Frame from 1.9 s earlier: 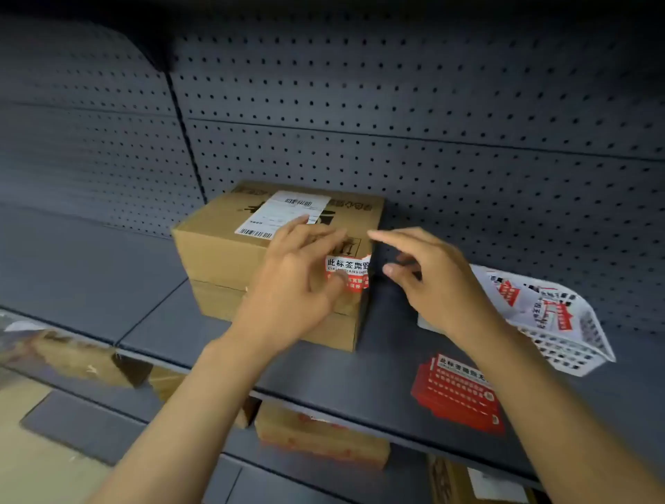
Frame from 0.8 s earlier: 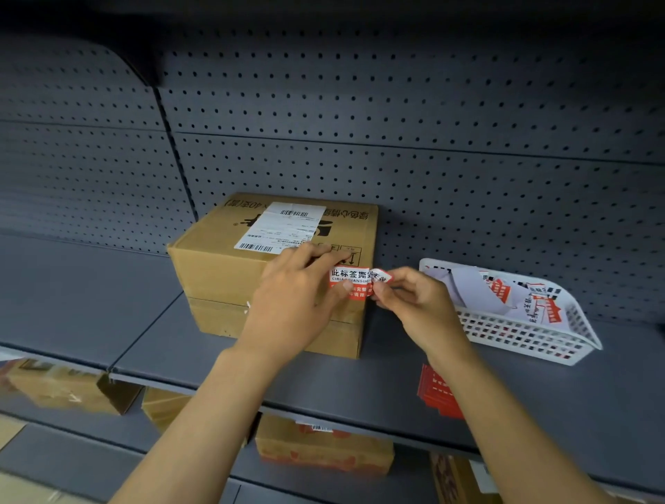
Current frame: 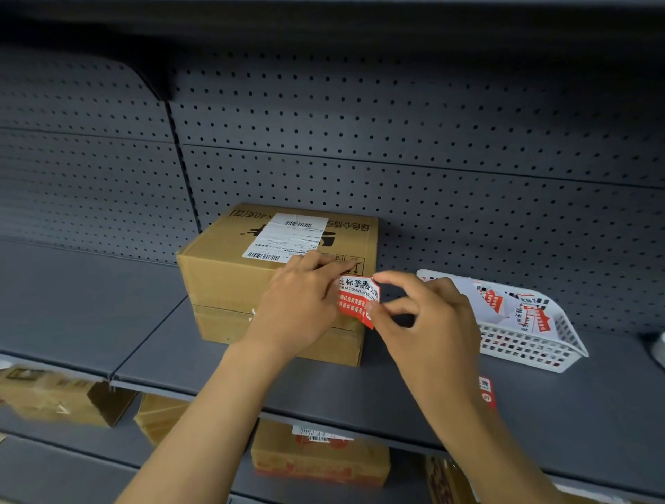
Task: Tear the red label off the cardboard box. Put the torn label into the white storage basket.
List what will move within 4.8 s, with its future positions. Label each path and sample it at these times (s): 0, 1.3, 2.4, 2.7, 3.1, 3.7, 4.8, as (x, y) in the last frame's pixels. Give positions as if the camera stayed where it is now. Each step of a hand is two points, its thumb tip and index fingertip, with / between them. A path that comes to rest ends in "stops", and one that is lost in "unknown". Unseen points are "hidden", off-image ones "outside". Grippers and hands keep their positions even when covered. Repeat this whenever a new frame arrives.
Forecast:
torn red and white label: (359, 298) (367, 290) (499, 279) (511, 285) (551, 303) (569, 292) (506, 290)
left hand: (336, 278)/(350, 259) (360, 270)/(361, 261) (477, 273)/(479, 262) (485, 281)/(492, 265) (527, 295)/(537, 278) (562, 307)/(555, 287) (491, 265)/(505, 286)
right hand: (368, 304)/(378, 274) (357, 273)/(371, 285) (471, 273)/(473, 273) (501, 306)/(490, 277) (546, 308)/(539, 283) (581, 291)/(590, 273) (508, 283)/(504, 272)

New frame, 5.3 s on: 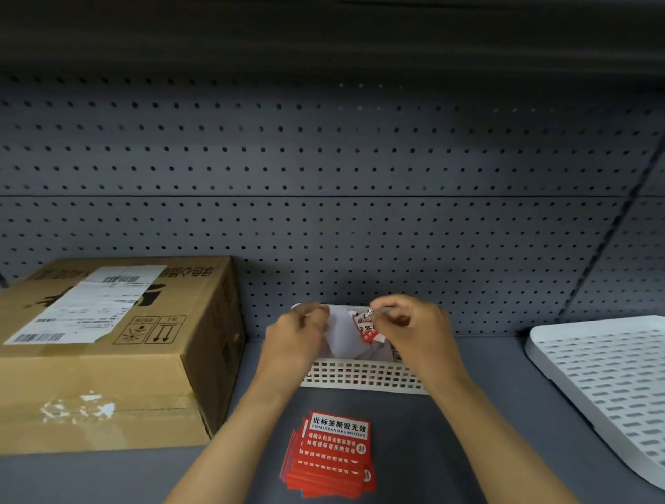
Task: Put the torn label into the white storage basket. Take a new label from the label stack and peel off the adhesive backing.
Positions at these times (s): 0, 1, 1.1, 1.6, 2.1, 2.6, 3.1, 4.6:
intact red and white label: (337, 435) (337, 435) (337, 435) (345, 431) (345, 434) (348, 437) (347, 436) (224, 365)
left hand: (322, 308)/(332, 310) (295, 378)/(309, 371) (292, 411)/(308, 403) (304, 447)/(315, 425) (323, 451)/(330, 406) (328, 458)/(335, 410) (327, 444)/(334, 413) (180, 420)/(182, 369)
right hand: (372, 316)/(367, 309) (328, 424)/(341, 416) (331, 449)/(348, 407) (341, 457)/(352, 418) (353, 467)/(356, 421) (354, 475)/(350, 420) (349, 457)/(343, 429) (202, 414)/(208, 393)

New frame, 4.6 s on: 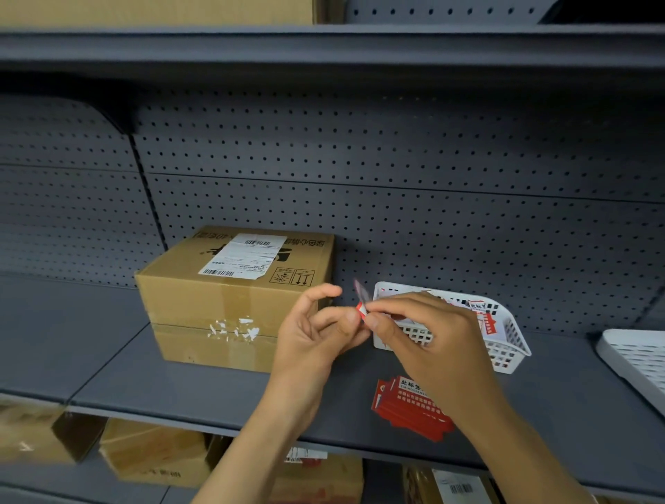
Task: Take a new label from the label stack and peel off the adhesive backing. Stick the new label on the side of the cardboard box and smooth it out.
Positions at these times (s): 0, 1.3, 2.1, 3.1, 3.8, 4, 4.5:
intact red and white label: (362, 298) (405, 301) (564, 287) (323, 275) (228, 338) (233, 334) (233, 332)
white label backing paper: hidden (378, 308) (436, 322) hidden (378, 310) stops
left hand: (359, 314)/(345, 291) (354, 305)/(349, 300) (436, 277)/(440, 290) (301, 273)/(304, 260) (206, 324)/(207, 323) (212, 320)/(209, 326) (211, 319)/(174, 346)
right hand: (372, 313)/(366, 306) (426, 295)/(416, 295) (600, 288)/(587, 286) (339, 267)/(344, 280) (241, 333)/(247, 343) (246, 329)/(250, 340) (244, 325)/(264, 336)

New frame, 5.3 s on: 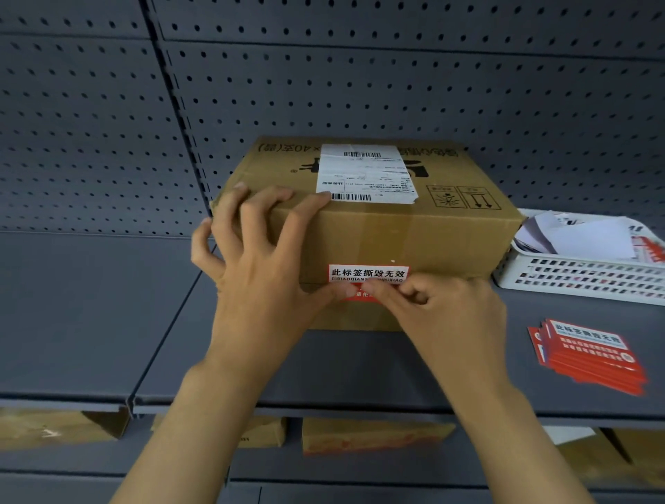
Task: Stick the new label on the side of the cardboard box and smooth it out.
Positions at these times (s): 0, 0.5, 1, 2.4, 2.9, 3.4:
left hand: (359, 288)/(314, 204) (358, 294)/(311, 205) (345, 301)/(307, 204) (335, 259)/(308, 198) (360, 292)/(306, 206) (344, 306)/(304, 206)
right hand: (367, 279)/(407, 309) (361, 287)/(407, 314) (375, 296)/(417, 322) (400, 264)/(427, 301) (363, 279)/(410, 318) (373, 293)/(424, 328)

